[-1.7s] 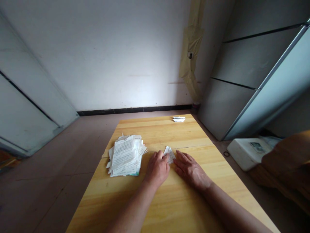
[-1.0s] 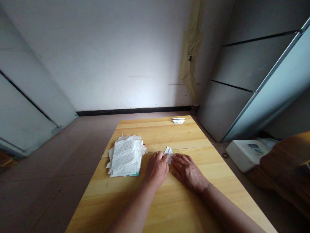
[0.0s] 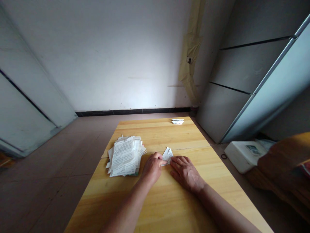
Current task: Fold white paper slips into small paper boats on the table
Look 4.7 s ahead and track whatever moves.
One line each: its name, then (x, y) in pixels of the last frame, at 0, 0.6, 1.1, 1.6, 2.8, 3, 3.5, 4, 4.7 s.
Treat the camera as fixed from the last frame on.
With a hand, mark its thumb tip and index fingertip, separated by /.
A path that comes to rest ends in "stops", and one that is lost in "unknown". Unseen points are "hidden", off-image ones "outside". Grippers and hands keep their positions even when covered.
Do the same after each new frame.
left hand: (160, 164)/(168, 165) (165, 169)/(171, 163) (166, 168)/(173, 161) (166, 170)/(169, 168) (164, 165)/(165, 166) (169, 169)/(166, 166) (158, 167)/(164, 164) (161, 167)/(165, 162) (160, 163)/(165, 163)
right hand: (171, 170)/(169, 164) (171, 170)/(168, 164) (172, 167)/(171, 166) (172, 160)/(169, 159) (169, 165)/(168, 168) (173, 156)/(166, 152) (173, 161)/(167, 159) (170, 163)/(168, 158) (168, 163)/(165, 158)

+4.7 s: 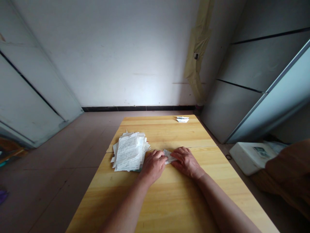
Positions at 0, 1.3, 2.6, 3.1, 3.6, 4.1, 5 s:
left hand: (164, 161)/(169, 160) (161, 159)/(164, 164) (158, 160)/(166, 156) (158, 162)/(167, 158) (161, 161)/(163, 166) (161, 163)/(166, 162) (160, 166)/(162, 167)
right hand: (172, 161)/(170, 156) (174, 157)/(173, 159) (175, 154)/(177, 156) (176, 153)/(178, 156) (178, 152)/(178, 154) (179, 151)/(178, 154) (177, 158)/(176, 162)

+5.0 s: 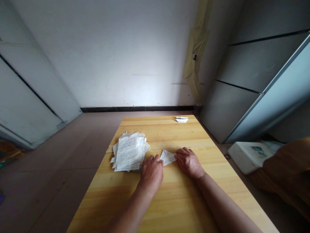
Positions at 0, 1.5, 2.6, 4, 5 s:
left hand: (159, 165)/(162, 167) (164, 156)/(171, 154) (167, 154)/(169, 151) (160, 161)/(162, 165) (158, 158)/(160, 163)

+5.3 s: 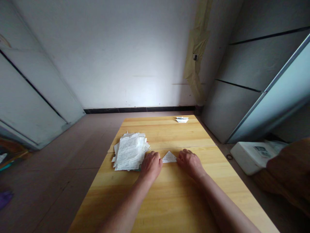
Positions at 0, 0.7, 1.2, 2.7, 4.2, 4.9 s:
left hand: (159, 159)/(159, 161) (159, 160)/(159, 161) (159, 160)/(159, 160) (165, 165)/(166, 169) (165, 170)/(165, 162) (164, 172)/(165, 162)
right hand: (180, 157)/(181, 160) (181, 157)/(181, 159) (181, 157)/(181, 159) (174, 165)/(170, 168) (184, 165)/(181, 166) (175, 167)/(173, 170)

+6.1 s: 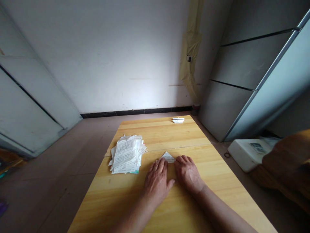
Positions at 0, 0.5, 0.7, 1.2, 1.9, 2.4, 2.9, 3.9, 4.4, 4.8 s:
folded white printed paper slip: (168, 157) (168, 158) (168, 157) (168, 156) (168, 153) (168, 151) (168, 150) (166, 151) (165, 152) (165, 155)
left hand: (171, 177)/(168, 162) (168, 174)/(166, 162) (163, 166)/(166, 164) (166, 160)/(168, 160) (163, 156)/(165, 160) (164, 154)/(164, 159) (164, 155)/(166, 155) (160, 154)/(164, 154) (159, 155)/(165, 151) (158, 155)/(163, 149)
right hand: (177, 166)/(176, 169) (180, 163)/(178, 166) (177, 163)/(172, 158) (175, 160)/(171, 160) (178, 154)/(171, 150) (170, 154)/(170, 142) (172, 153)/(172, 140) (167, 152)/(168, 152) (168, 153)/(166, 149) (172, 157)/(167, 153)

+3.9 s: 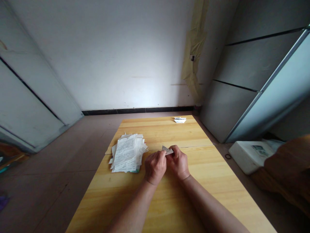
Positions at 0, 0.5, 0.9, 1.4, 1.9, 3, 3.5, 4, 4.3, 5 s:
folded white printed paper slip: (168, 151) (166, 152) (166, 155) (164, 156) (162, 156) (161, 155) (161, 155) (165, 160) stops
right hand: (168, 152)/(169, 153) (169, 153)/(167, 149) (173, 157)/(168, 154) (170, 155)/(167, 155) (167, 154)/(164, 153) (167, 158)/(163, 158) (166, 157)/(164, 156) (169, 155)/(168, 158) stops

